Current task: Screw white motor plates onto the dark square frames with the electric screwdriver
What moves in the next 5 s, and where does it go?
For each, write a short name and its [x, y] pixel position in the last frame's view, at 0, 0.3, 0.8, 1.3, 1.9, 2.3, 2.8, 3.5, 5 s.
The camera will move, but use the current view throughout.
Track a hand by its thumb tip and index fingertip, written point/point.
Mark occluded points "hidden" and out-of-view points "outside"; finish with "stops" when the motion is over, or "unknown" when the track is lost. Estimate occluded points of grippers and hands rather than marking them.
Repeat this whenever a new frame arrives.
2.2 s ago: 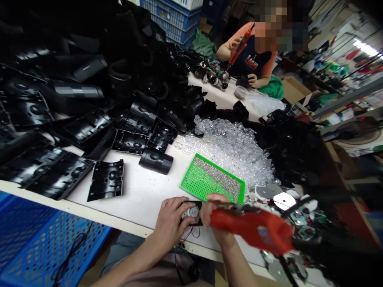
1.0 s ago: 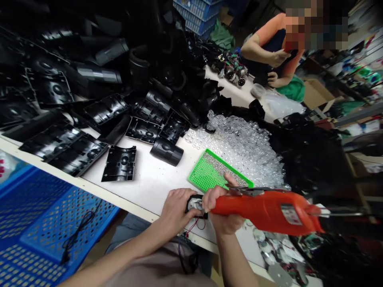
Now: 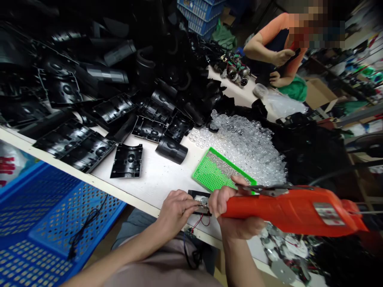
orange electric screwdriver: [287, 211] [294, 222] [260, 202] [246, 179] [236, 162] [287, 168] [261, 214] [267, 220] [251, 198]
left hand: [197, 205]/[201, 205] [198, 208]/[201, 210] [195, 205]/[198, 189] stops
right hand: [268, 223]/[237, 179] [269, 236]/[237, 185] [238, 213]/[223, 181] unknown

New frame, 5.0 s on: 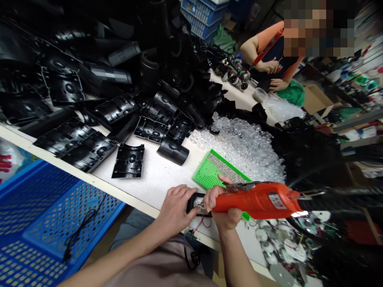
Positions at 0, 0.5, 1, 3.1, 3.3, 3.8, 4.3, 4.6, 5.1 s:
orange electric screwdriver: [254, 200] [267, 220] [290, 220] [266, 231] [274, 182] [240, 168] [302, 222] [275, 219] [283, 220]
left hand: [196, 207]/[198, 191] [196, 207]/[198, 191] [198, 210]/[201, 208] [194, 208]/[199, 193] stops
right hand: [237, 212]/[218, 176] [244, 223]/[227, 186] [280, 233]/[242, 186] [249, 213]/[226, 185] [253, 186]/[240, 160] [224, 170]/[216, 155] [293, 229]/[264, 181] [262, 228]/[246, 190] [266, 222]/[248, 187]

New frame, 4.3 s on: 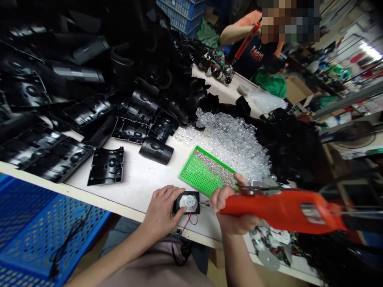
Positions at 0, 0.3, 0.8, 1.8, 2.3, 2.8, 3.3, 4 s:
orange electric screwdriver: [280, 210] [256, 210] [264, 210] [288, 230] [267, 207] [251, 209] [238, 211] [243, 131]
left hand: [183, 206]/[185, 191] [183, 205]/[185, 191] [184, 206]/[186, 190] [191, 217]/[187, 219] [187, 209]/[188, 191] [185, 208]/[188, 191] [185, 206]/[188, 191] [188, 205]/[189, 187]
right hand: [262, 220]/[239, 174] [237, 222]/[224, 185] [240, 215]/[226, 182] [271, 260]/[233, 202] [252, 226]/[232, 185] unknown

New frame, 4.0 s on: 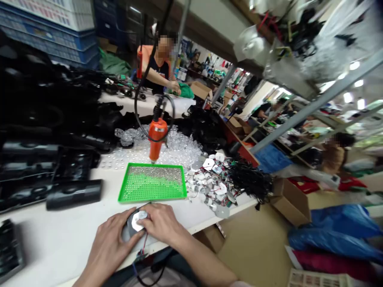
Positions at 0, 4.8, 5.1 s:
right hand: [135, 223]/[138, 215] [178, 152]/[180, 149] [181, 150]/[181, 149]

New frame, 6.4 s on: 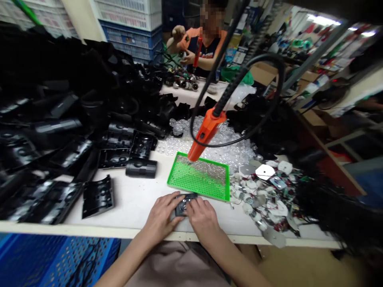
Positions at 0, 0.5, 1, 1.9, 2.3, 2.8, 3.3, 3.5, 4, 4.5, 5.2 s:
white motor plate with wires: hidden hidden hidden hidden hidden hidden [347, 174] [317, 170] [284, 181] [316, 214] [235, 192]
right hand: [185, 209]/[183, 208] [253, 217]/[245, 209] [343, 173]/[326, 168] [303, 183]/[294, 177] [309, 177]/[297, 176] [304, 167]/[296, 169] outside outside outside [379, 169]/[357, 159] [276, 223]/[263, 217]

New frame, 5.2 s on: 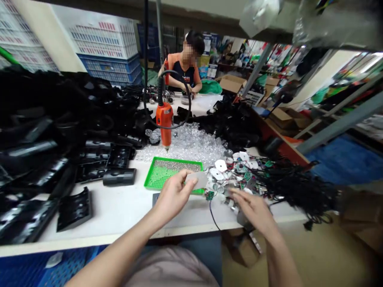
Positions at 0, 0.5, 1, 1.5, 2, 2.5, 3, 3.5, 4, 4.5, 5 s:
dark square frame: [157, 200] [157, 200] [157, 200] [157, 200] [157, 200] [157, 200] [156, 207] [154, 207] [157, 207] [161, 204] [165, 204]
white motor plate with wires: [196, 180] [187, 195] [153, 223] [158, 229] [149, 242] [156, 221] [159, 203] [159, 205] [159, 205] [161, 203] [165, 205]
left hand: [196, 180]/[195, 182] [188, 195]/[183, 193] [152, 223]/[156, 215] [159, 229]/[166, 219] [151, 235]/[163, 236] [154, 214]/[164, 223] [157, 215]/[154, 196] [159, 215]/[156, 195] [163, 210]/[160, 191] [163, 211]/[164, 196] [163, 209]/[166, 195]
right hand: [233, 202]/[225, 199] [173, 226]/[171, 231] [180, 259]/[176, 251] [171, 234]/[159, 227] [163, 243]/[148, 235] [162, 231]/[152, 215] [165, 208]/[157, 196] [161, 209]/[150, 201] [164, 207]/[157, 195] [168, 206]/[168, 197] [167, 226]/[170, 228]

